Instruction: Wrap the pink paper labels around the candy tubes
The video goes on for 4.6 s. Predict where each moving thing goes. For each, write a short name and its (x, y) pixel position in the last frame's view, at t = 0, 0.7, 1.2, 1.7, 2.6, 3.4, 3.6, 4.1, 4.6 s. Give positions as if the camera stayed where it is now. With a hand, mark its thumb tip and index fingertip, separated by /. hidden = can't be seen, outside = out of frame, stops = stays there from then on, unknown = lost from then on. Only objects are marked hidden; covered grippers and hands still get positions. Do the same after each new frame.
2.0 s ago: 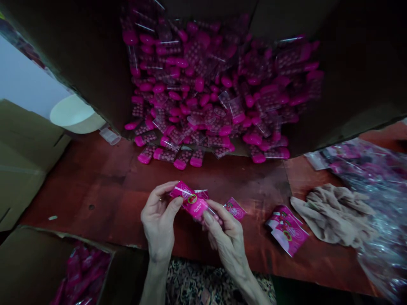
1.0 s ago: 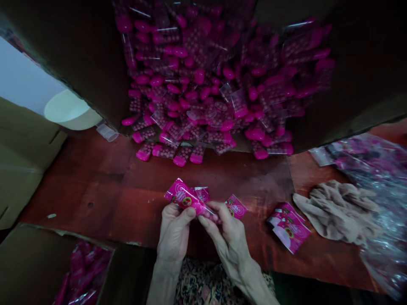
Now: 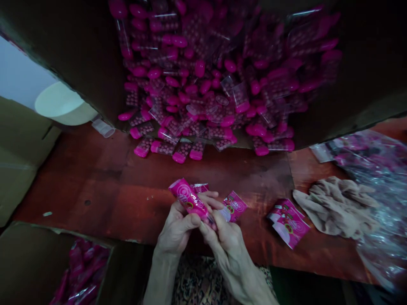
pink printed label sleeve: (188, 198) (190, 194) (184, 193) (185, 192) (192, 183) (180, 189) (180, 191) (173, 192) (174, 189)
clear candy tube with pink cap: (205, 216) (202, 214) (200, 215) (198, 214) (201, 206) (193, 209) (191, 211) (186, 212) (188, 208)
left hand: (198, 216)/(207, 213) (200, 205)/(208, 204) (193, 202)/(204, 196) (184, 203)/(200, 193) (195, 203)/(201, 193) (185, 196)/(197, 190) (191, 199)/(201, 195) (179, 194)/(194, 192) (181, 196)/(198, 193)
right hand: (202, 221)/(196, 213) (200, 223)/(192, 214) (200, 225)/(193, 214) (198, 219)/(193, 226) (203, 208)/(198, 217) (196, 214)/(187, 208) (192, 219)/(185, 213) (188, 216)/(183, 227) (189, 212)/(182, 215)

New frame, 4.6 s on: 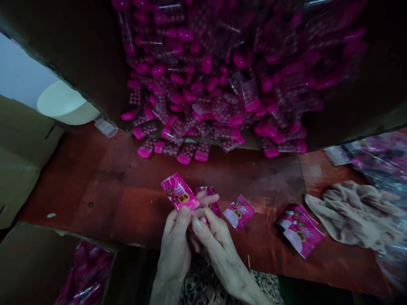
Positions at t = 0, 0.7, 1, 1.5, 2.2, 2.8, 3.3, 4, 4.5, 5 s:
pink printed label sleeve: (180, 193) (185, 196) (213, 212) (220, 228) (217, 219) (211, 217) (204, 220) (204, 222) (229, 209) (225, 206)
clear candy tube with pink cap: (195, 214) (212, 222) (232, 236) (250, 263) (243, 247) (240, 249) (235, 250) (235, 251) (224, 242) (227, 245)
left hand: (187, 201)/(206, 198) (188, 206)/(199, 185) (205, 215)/(191, 195) (206, 208)/(197, 209) (195, 193)/(190, 185) (233, 238)/(244, 226) (232, 230)/(250, 239) (225, 235)/(235, 224) (224, 228)/(224, 219) (217, 216)/(227, 232)
right hand: (196, 218)/(188, 220) (214, 226)/(206, 239) (243, 259)/(225, 233) (250, 281)/(235, 213) (249, 263)/(230, 210) (245, 259)/(218, 230) (239, 261)/(214, 231) (232, 257)/(209, 236) (258, 229)/(245, 213) (253, 211)/(242, 219)

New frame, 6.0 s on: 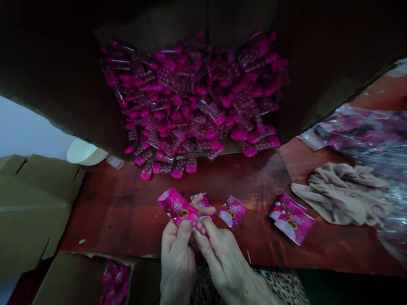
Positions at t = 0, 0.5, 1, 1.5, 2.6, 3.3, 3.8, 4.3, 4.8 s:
pink printed label sleeve: (177, 208) (179, 212) (180, 209) (186, 198) (186, 198) (191, 194) (193, 195) (169, 194) (179, 191)
clear candy tube with pink cap: (195, 224) (195, 232) (195, 236) (200, 219) (197, 225) (199, 221) (200, 217) (187, 209) (190, 215)
left hand: (187, 216)/(195, 208) (196, 216)/(203, 219) (184, 218)/(201, 213) (191, 203)/(195, 194) (189, 208)/(201, 198) (185, 210)/(185, 207) (188, 209)/(191, 203) (179, 203)/(184, 193) (176, 203)/(190, 198)
right hand: (198, 234)/(191, 237) (198, 233)/(188, 231) (198, 222)/(200, 243) (209, 214)/(194, 223) (203, 219)/(190, 225) (202, 213)/(193, 225) (202, 218)/(193, 217) (193, 222)/(192, 197) (190, 225)/(193, 193)

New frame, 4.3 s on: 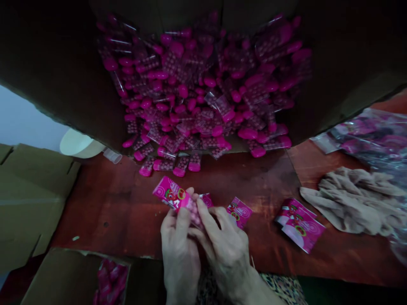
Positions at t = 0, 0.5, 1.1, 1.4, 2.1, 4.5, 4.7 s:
pink printed label sleeve: (172, 195) (184, 193) (197, 193) (199, 192) (199, 186) hidden hidden
clear candy tube with pink cap: (192, 213) (195, 220) (205, 219) (207, 220) (207, 207) hidden hidden
crumpled beige cloth: (356, 200) (356, 200) (356, 200) (356, 200) (356, 200) (381, 203) (365, 202)
left hand: (184, 207)/(188, 194) (180, 206)/(195, 200) (195, 203)/(202, 207) (203, 205)/(200, 201) (194, 196)/(200, 199) (380, 212)/(372, 223) (266, 188)/(264, 186)
right hand: (198, 227)/(197, 199) (195, 231)/(200, 197) (209, 229)/(207, 207) (216, 209)/(206, 209) (211, 216)/(204, 211) outside outside

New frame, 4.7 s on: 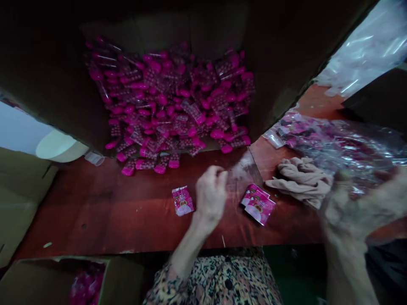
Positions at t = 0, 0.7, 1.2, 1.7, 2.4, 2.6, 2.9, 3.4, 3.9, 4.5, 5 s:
pink printed label sleeve: (211, 197) (204, 199) (204, 198) (198, 191) (159, 194) (154, 198) (166, 194) (169, 179) (178, 180) (180, 176) (185, 176)
clear candy tube with pink cap: (174, 160) (174, 160) (174, 160) (174, 160) (174, 160) (176, 163) (200, 176) (199, 188) (194, 191) (199, 192) (202, 192)
clear candy tube with pink cap: (162, 164) (162, 164) (162, 164) (162, 164) (162, 164) (164, 163) (182, 165) stops
left hand: (224, 171)/(225, 172) (197, 197)/(198, 198) (201, 194)/(199, 195) (191, 189)/(193, 185) (156, 185)/(154, 184) (151, 190)/(147, 189) (161, 186)/(158, 184) (163, 172)/(164, 172) (168, 171)/(171, 172) (185, 177)/(180, 172) (185, 178)/(191, 176)
right hand: (330, 172)/(391, 158) (212, 203)/(203, 199) (206, 201)/(203, 210) (201, 197)/(202, 195) (168, 159)/(168, 146) (171, 169)/(167, 157) (201, 179)/(193, 169) (188, 190)/(199, 184) (184, 193)/(193, 186) (188, 194)/(197, 186) (194, 194)/(199, 186)

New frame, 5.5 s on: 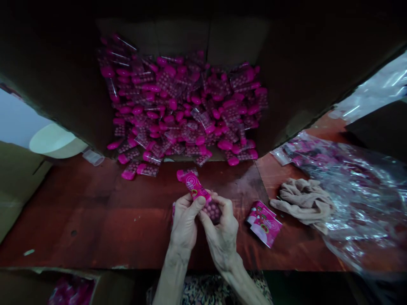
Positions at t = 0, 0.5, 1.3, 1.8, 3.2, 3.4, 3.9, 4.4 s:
pink printed label sleeve: (196, 188) (192, 189) (192, 192) (184, 191) (176, 194) (177, 198) (178, 199) (174, 200)
clear candy tube with pink cap: (211, 207) (205, 206) (205, 210) (197, 210) (188, 215) (189, 220) stops
left hand: (207, 196)/(207, 193) (198, 196)/(200, 196) (201, 201)/(201, 199) (194, 201)/(194, 202) (180, 198)/(190, 197) (182, 203)/(194, 202) (186, 208)/(194, 202) (177, 208)/(185, 200)
right hand: (204, 209)/(209, 200) (195, 213)/(203, 198) (203, 214)/(203, 210) (194, 217)/(194, 212) (184, 227)/(185, 220) (185, 228)/(184, 221) (189, 223)/(184, 220) (188, 223)/(184, 227)

